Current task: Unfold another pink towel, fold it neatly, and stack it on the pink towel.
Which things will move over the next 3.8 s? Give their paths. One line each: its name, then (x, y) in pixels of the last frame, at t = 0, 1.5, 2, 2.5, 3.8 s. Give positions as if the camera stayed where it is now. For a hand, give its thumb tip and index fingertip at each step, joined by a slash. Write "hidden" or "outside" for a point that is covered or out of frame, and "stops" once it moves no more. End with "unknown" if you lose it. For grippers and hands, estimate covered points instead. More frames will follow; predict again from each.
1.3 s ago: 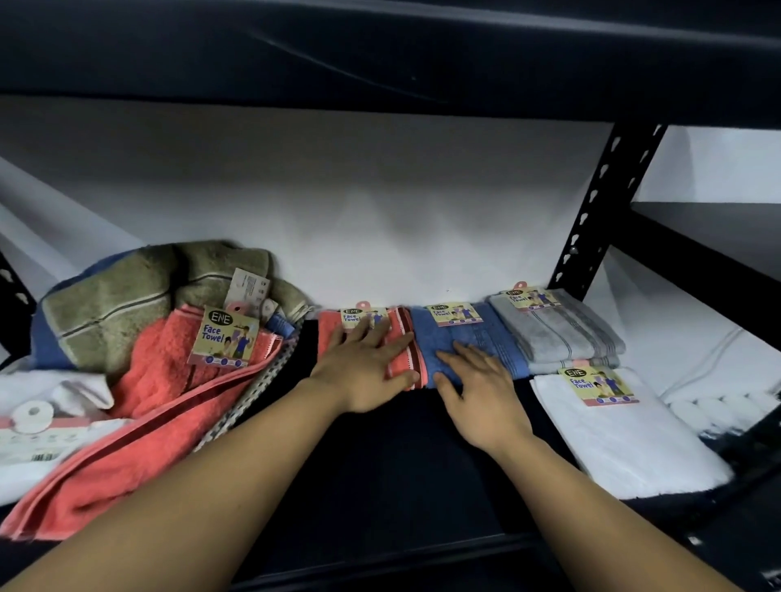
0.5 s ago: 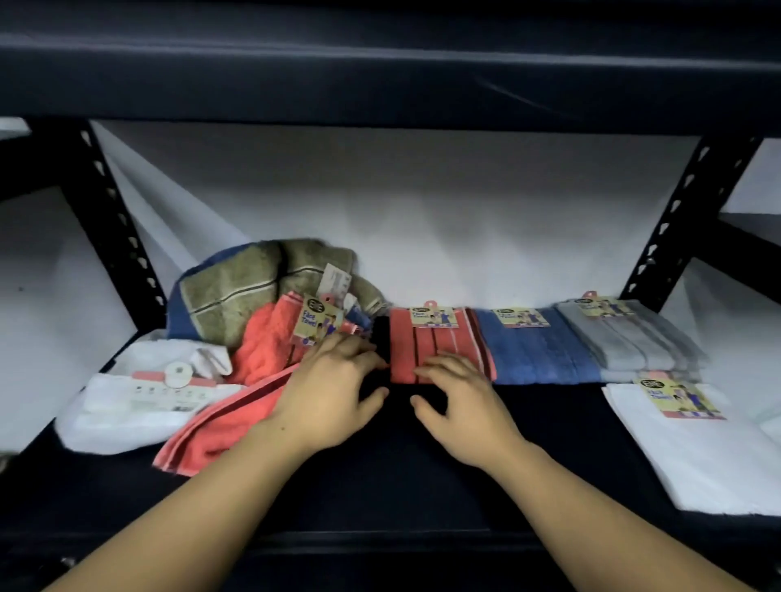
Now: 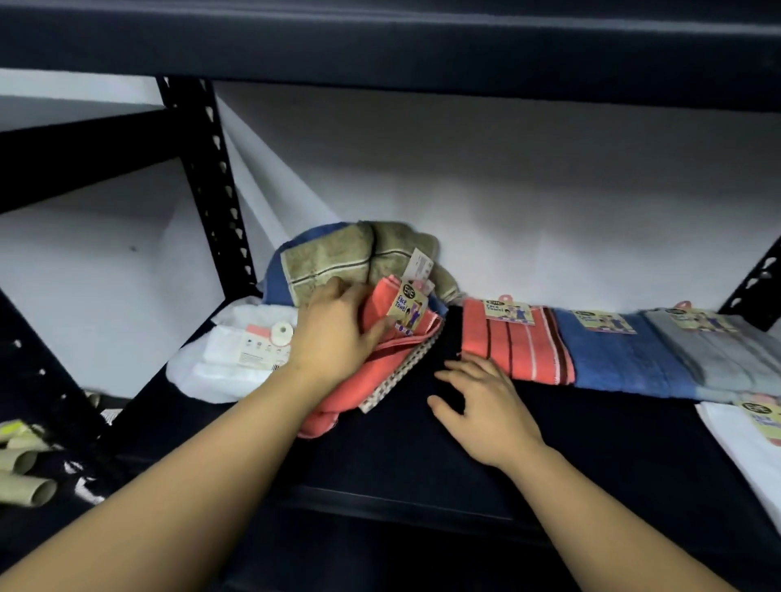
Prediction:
pink striped face towel: (372, 354) (499, 440) (674, 518) (591, 467) (534, 440)
left hand: (391, 319)/(368, 294) (585, 357)/(572, 323) outside (671, 336)/(637, 331) (448, 383)/(437, 371)
right hand: (431, 395)/(434, 371) (592, 359)/(602, 310) (743, 442)/(735, 413) (711, 578)/(715, 572) (636, 420)/(662, 408)

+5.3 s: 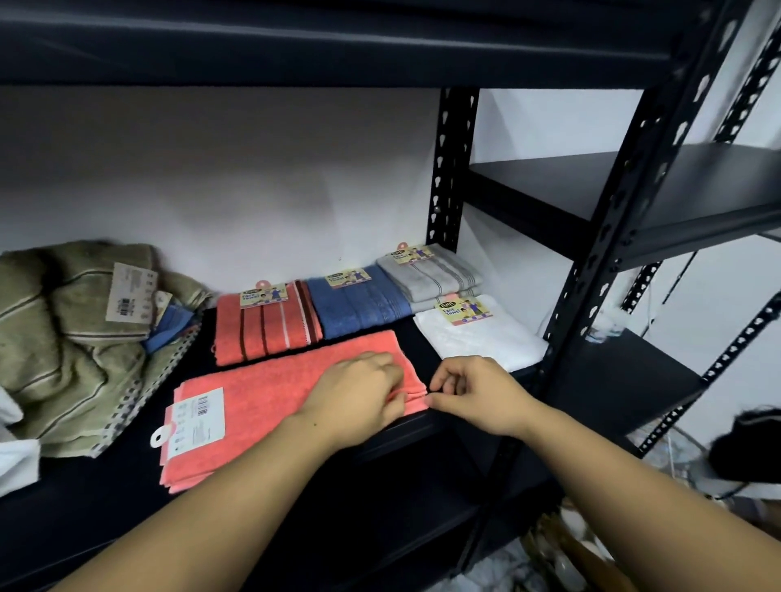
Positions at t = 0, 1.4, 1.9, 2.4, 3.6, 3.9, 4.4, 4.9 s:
pink striped face towel: (290, 397) (311, 394) (304, 402) (317, 400) (316, 393) (292, 404) (241, 422) (235, 415)
left hand: (408, 393)/(396, 391) (313, 447)/(315, 434) (255, 387)/(249, 361) (262, 387)/(253, 358) (316, 414)/(320, 382) (273, 411)/(287, 385) (187, 446)/(191, 425) (179, 447)/(189, 426)
right hand: (425, 401)/(435, 396) (413, 385)/(428, 378) (270, 394)/(282, 355) (369, 366)/(375, 332) (371, 347)/(355, 319) (304, 362)/(281, 333) (194, 435)/(189, 409) (197, 428)/(225, 375)

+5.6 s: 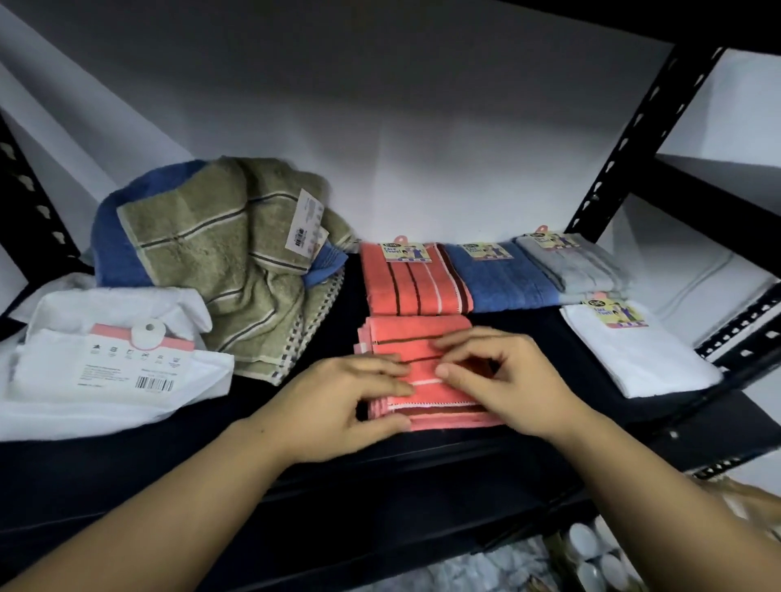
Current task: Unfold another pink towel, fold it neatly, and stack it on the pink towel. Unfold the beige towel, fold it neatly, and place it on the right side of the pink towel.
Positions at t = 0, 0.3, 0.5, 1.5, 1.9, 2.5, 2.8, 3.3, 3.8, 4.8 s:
pink striped face towel: (425, 372) (431, 368) (428, 368) (459, 385) (476, 348) (461, 307) (442, 259) (431, 264) (425, 266) (427, 273)
beige striped face towel: (226, 247) (226, 247) (226, 247) (226, 247) (226, 247) (226, 247) (226, 247) (226, 247) (226, 247) (253, 253)
left hand: (412, 422)/(419, 385) (402, 413)/(416, 378) (389, 384)/(404, 364) (403, 409)/(419, 365) (436, 303)/(426, 289) (398, 264)/(401, 268) (384, 230)/(385, 238) (375, 248)/(364, 249) (409, 267)/(385, 234) (287, 183)/(283, 178)
right hand: (439, 375)/(437, 366) (458, 395)/(443, 374) (446, 384)/(438, 361) (486, 381)/(474, 356) (503, 327)/(502, 292) (487, 266)/(470, 268) (459, 248)/(458, 240) (446, 256)/(455, 240) (416, 262)/(433, 235) (387, 261)/(397, 227)

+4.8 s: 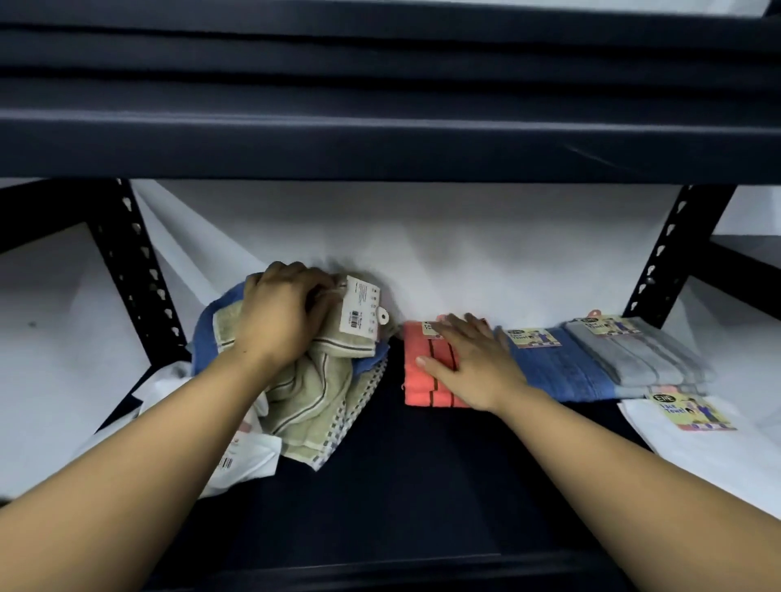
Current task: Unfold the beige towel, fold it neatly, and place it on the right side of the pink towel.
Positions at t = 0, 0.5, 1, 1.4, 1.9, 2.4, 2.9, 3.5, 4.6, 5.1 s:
beige striped face towel: (305, 348) (366, 344) (478, 452) (547, 483) (609, 491) (503, 490) (471, 468) (471, 471) (458, 473) (458, 473)
left hand: (333, 292)/(331, 288) (376, 304)/(344, 250) (500, 363)/(484, 342) (588, 382)/(570, 372) (635, 367)/(608, 360) (403, 405)/(396, 411) (373, 423)/(362, 423) (414, 427)/(406, 423) (621, 526)/(609, 515) (635, 543)/(615, 520)
right hand: (418, 354)/(433, 320) (405, 312)/(406, 289) (486, 378)/(463, 347) (573, 422)/(553, 384) (678, 527)/(660, 501) (639, 475)/(652, 485) (561, 420)/(571, 407) (558, 452)/(559, 447) (630, 533)/(630, 500) (630, 530)/(639, 517)

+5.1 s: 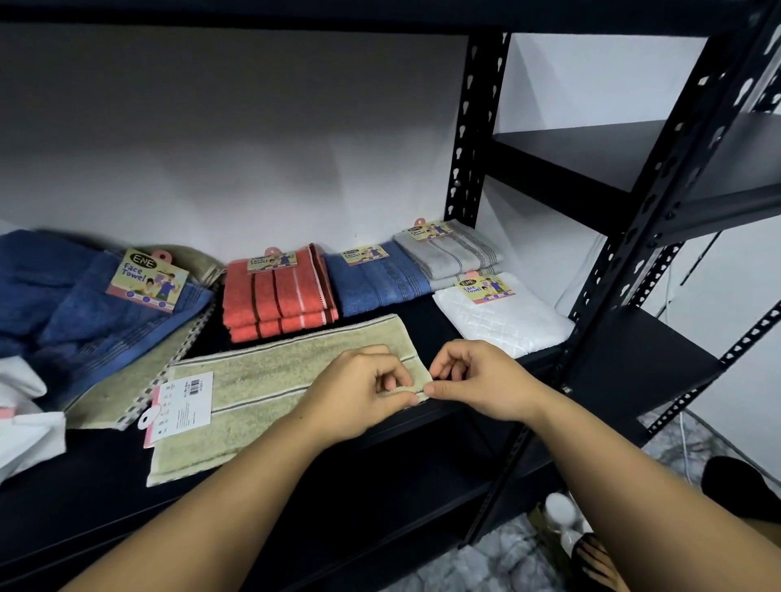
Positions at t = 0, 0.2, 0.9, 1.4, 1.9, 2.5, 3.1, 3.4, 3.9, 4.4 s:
beige striped face towel: (283, 391) (282, 391) (281, 397) (288, 391) (325, 376) (313, 380) (317, 378) (319, 378) (293, 385) (320, 378)
left hand: (422, 398)/(410, 386) (418, 388)/(407, 387) (415, 408)/(408, 395) (364, 420)/(361, 406) (351, 415)/(348, 409) (270, 447)/(264, 441) (221, 460)/(220, 445) (211, 464)/(208, 453) (234, 355)/(237, 339) (276, 373)/(267, 341)
right hand: (425, 391)/(433, 379) (424, 395)/(432, 378) (418, 385)/(435, 384) (419, 383)/(439, 385) (436, 368)/(452, 363) (384, 407)/(385, 398) (419, 398)/(422, 391) (428, 394)/(428, 389) (316, 350)/(319, 327) (373, 349)/(379, 315)

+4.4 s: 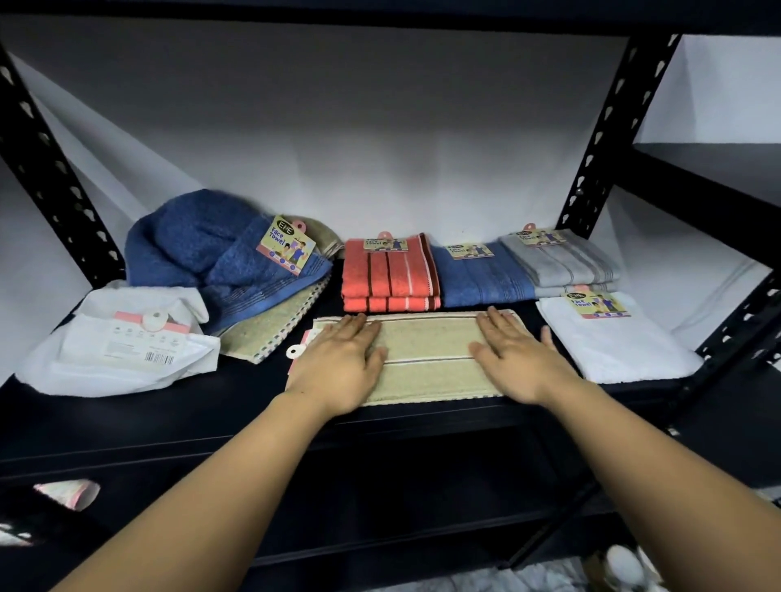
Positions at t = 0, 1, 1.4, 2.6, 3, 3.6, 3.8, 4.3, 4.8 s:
beige striped face towel: (421, 358) (427, 353) (448, 345) (373, 359) (372, 355) (375, 353) (379, 353) (387, 352) (395, 345)
left hand: (382, 344)/(375, 315) (405, 364)/(415, 344) (438, 367)/(449, 334) (334, 379)/(333, 349) (333, 377)/(334, 352) (322, 378)/(332, 367) (324, 366)/(329, 361) (335, 355)/(333, 331) (387, 307)/(372, 317)
right hand: (473, 341)/(480, 311) (497, 319)/(499, 271) (501, 297)/(491, 275) (317, 367)/(322, 337) (361, 360)/(376, 325) (321, 390)/(340, 341) (328, 434)/(345, 335) (343, 431)/(355, 342) (389, 363)/(387, 341)

